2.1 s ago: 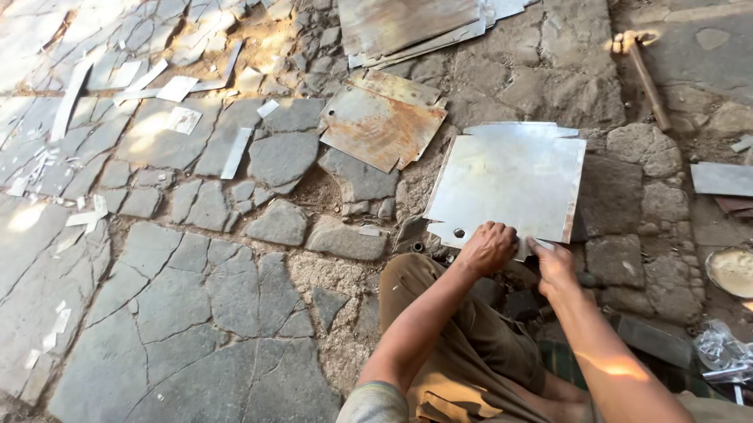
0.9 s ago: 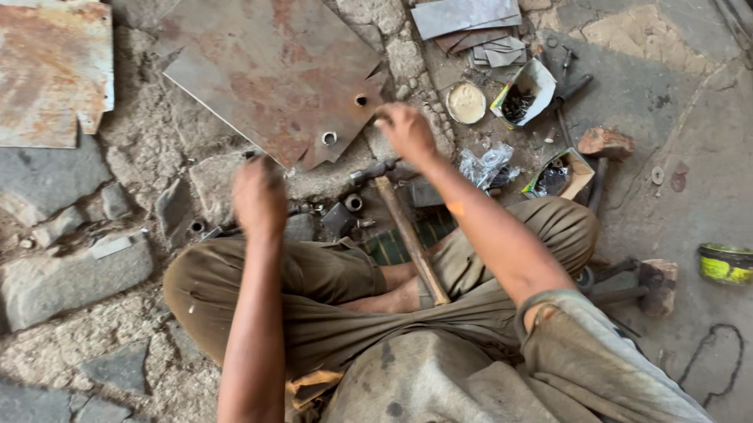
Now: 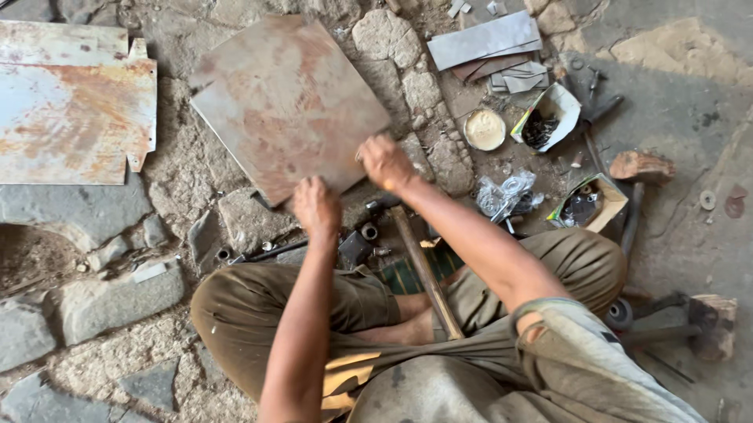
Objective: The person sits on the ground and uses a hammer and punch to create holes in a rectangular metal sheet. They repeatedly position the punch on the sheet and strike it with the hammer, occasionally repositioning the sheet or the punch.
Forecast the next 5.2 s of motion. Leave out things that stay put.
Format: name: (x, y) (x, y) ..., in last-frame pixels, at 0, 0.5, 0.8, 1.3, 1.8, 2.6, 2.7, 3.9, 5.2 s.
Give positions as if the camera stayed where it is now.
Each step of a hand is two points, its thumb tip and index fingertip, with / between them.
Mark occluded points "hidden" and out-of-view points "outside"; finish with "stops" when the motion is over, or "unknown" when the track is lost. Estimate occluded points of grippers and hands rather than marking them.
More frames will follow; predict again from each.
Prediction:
rusty notched metal sheet with two holes: (289, 106) (289, 114) (286, 116) (301, 116) (305, 118) (315, 117) (315, 124) (319, 125) (301, 121)
wooden-handled ball-peen hammer: (421, 264) (421, 264) (421, 264) (421, 264) (421, 264) (421, 264) (421, 264) (421, 264) (362, 194)
left hand: (324, 189)/(322, 185) (321, 204)/(320, 199) (324, 204)/(322, 199) (323, 204)/(323, 196) (321, 199)/(320, 193) (313, 197)/(310, 188) (316, 197)/(316, 188) (351, 231)/(331, 225) (296, 176)/(275, 185)
right hand: (359, 148)/(361, 151) (353, 158)/(356, 158) (352, 159)/(352, 159) (353, 162)/(353, 162) (348, 154)/(353, 143) (361, 171)/(360, 167) (359, 180)/(363, 178) (409, 215)/(418, 194) (358, 200)/(372, 204)

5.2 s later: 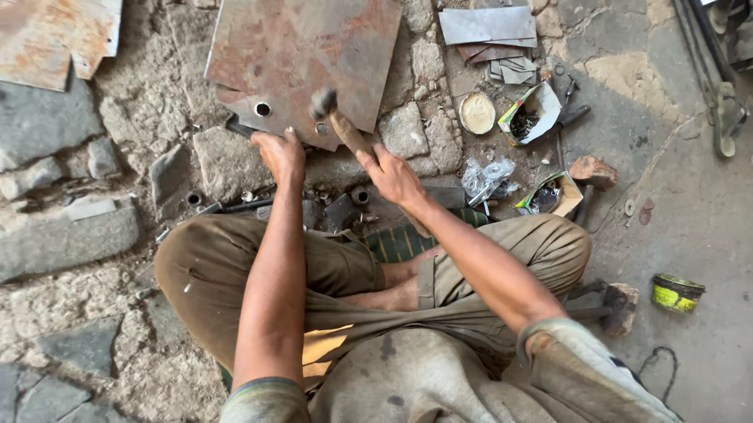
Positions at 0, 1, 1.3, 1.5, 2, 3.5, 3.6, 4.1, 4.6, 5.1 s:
rusty notched metal sheet with two holes: (304, 61) (303, 59) (310, 56) (325, 68) (332, 70) (331, 65) (330, 59) (337, 54) (337, 54) (250, 14)
wooden-handled ball-peen hammer: (367, 153) (374, 161) (379, 160) (399, 163) (378, 160) (376, 166) (374, 164) (421, 226) (414, 242) (413, 243)
left hand: (289, 123)/(261, 130) (291, 125)/(263, 129) (313, 135)/(287, 137) (318, 150)/(295, 152) (320, 143)/(311, 145) (315, 140)/(309, 142) (316, 142)/(308, 144) (234, 116)/(198, 109) (269, 96)/(232, 77) outside
right hand: (359, 159)/(367, 167) (364, 158)/(377, 161) (366, 158)/(373, 168) (390, 158)/(392, 159) (364, 156)/(374, 173) (364, 159)/(377, 171) (357, 162)/(375, 173) (414, 194)/(398, 220) (411, 210)/(396, 230) (408, 210)/(392, 231)

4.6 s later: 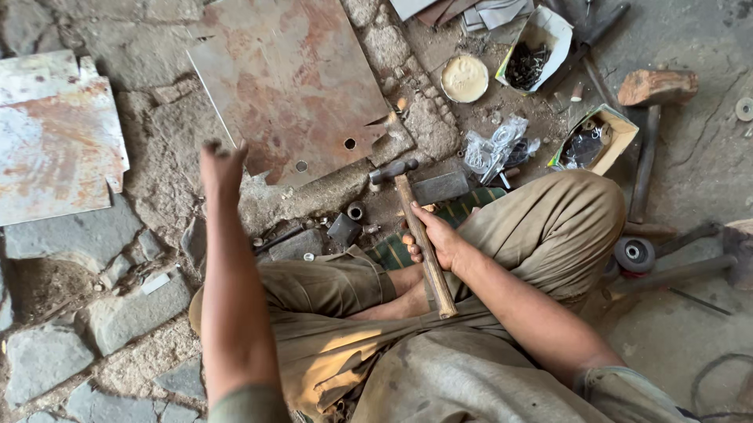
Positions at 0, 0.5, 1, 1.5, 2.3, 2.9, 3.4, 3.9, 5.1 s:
rusty notched metal sheet with two holes: (289, 82) (169, 108) (259, 104) (270, 108) (262, 100) (299, 83) (298, 87) (298, 86) (321, 105)
wooden-handled ball-peen hammer: (421, 239) (422, 239) (400, 196) (347, 166) (367, 165) (352, 163) (364, 162) (334, 161) (440, 199)
left hand: (249, 144)/(217, 141) (130, 97)/(116, 83) (250, 173)/(240, 174) (278, 154)/(259, 169) (284, 155)/(269, 169) (285, 139)/(252, 148) (287, 140)/(254, 141) (265, 136)/(247, 142) (213, 307)/(198, 304)
right hand: (416, 203)/(407, 227) (414, 204)/(404, 228) (392, 188)/(398, 199) (343, 172)/(360, 171) (356, 164)/(378, 167) (343, 164)/(364, 162) (355, 162)/(374, 168) (328, 164)/(350, 164) (377, 223)/(383, 204)

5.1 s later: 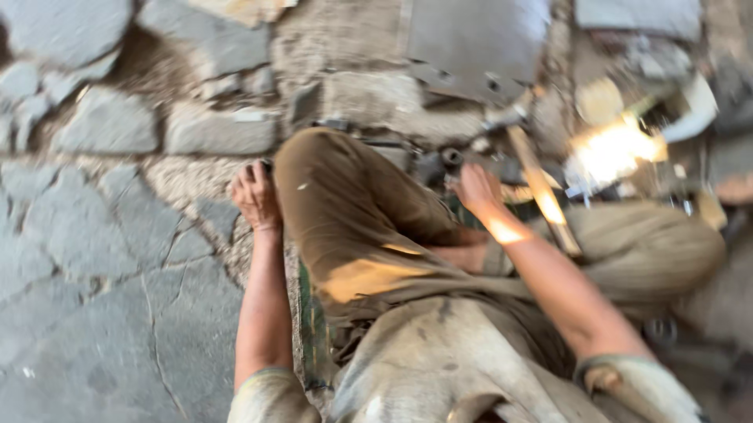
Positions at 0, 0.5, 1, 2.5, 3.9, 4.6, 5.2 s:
wooden-handled ball-peen hammer: (539, 182) (539, 182) (514, 190) (541, 193) hidden (659, 358) (643, 322)
thick pointed steel punch: (261, 170) (240, 212) stops
small dark square metal block: (429, 168) (429, 168) (429, 168) (429, 168) (429, 168) (416, 158) (432, 165)
left hand: (272, 173)/(262, 163) (263, 160)/(240, 145) (378, 145)/(375, 143) (213, 233)/(202, 223) (332, 212)/(317, 185) (404, 165)/(395, 133) (425, 183)/(415, 153)
right hand: (449, 186)/(464, 172) (451, 183)/(462, 161) (501, 198)/(514, 176) (487, 142)/(498, 116) (468, 155)/(492, 129) (613, 345)/(673, 317) (625, 312)/(675, 309)

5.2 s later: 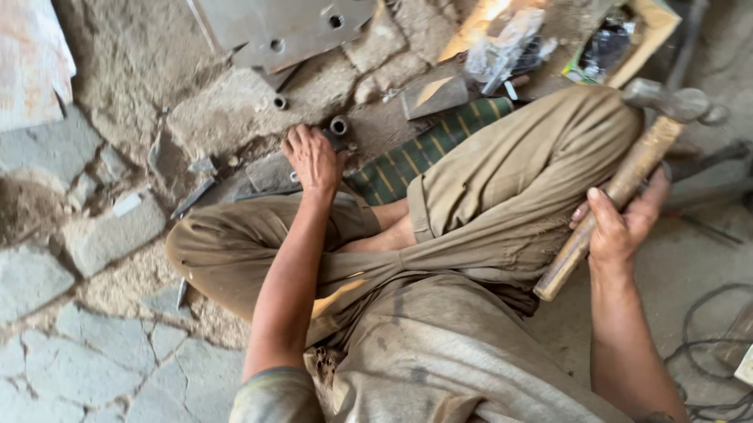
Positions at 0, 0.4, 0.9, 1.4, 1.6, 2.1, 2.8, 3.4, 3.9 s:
rusty notched metal sheet with two holes: (288, 26) (288, 26) (288, 26) (288, 26) (288, 26) (288, 26) (258, 19) (236, 39) (222, 34)
wooden-handled ball-peen hammer: (618, 194) (617, 190) (613, 194) (502, 191) (428, 181) (442, 205) stops
small slim steel punch: hidden hidden hidden hidden hidden (216, 171) (216, 79) (241, 104) (235, 126)
small dark square metal block: (329, 141) (195, 147) (172, 163) stops
left hand: (344, 153)/(314, 131) (210, 157)/(184, 143) (248, 171)/(242, 165) (324, 179)/(317, 179) (260, 146)/(263, 141) (238, 151)/(238, 158) (245, 75)/(240, 82) (263, 99)/(260, 106) (236, 109)/(233, 102)
right hand: (595, 192)/(650, 160) (595, 195)/(650, 162) (594, 194)/(647, 158) (478, 187)/(486, 129) (409, 178)/(411, 136) (358, 128)/(361, 117) (362, 28)/(360, 29) (331, 57)/(336, 53) (350, 73)/(353, 65)

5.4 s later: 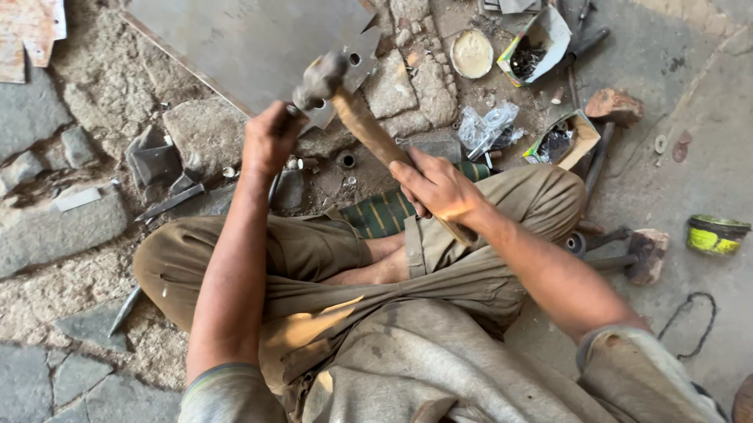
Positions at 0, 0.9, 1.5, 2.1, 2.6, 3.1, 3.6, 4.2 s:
rusty notched metal sheet with two holes: (259, 49) (280, 26) (264, 15) outside (226, 50) (261, 61) (254, 61) (254, 61)
wooden-handled ball-peen hammer: (391, 153) (363, 87) (397, 161) (414, 202) (414, 202) (414, 202) (414, 202) (542, 120)
small slim steel punch: (288, 114) (241, 78) (267, 128) (235, 82) (123, 96) (229, 114) (271, 117) (300, 112)
left hand: (308, 120)/(294, 118) (261, 79)/(243, 79) (288, 142)/(265, 133) (263, 76)/(249, 86) (166, 101)/(146, 103) (220, 102)/(221, 99) (266, 107)/(261, 110) (308, 119)/(305, 112)
right hand: (393, 167)/(404, 179) (365, 135)/(370, 141) (398, 153)/(398, 179) (391, 65)/(393, 71) (329, 65)/(330, 71) (326, 101)/(329, 108) (398, 158)/(413, 149) (476, 204)/(446, 174)

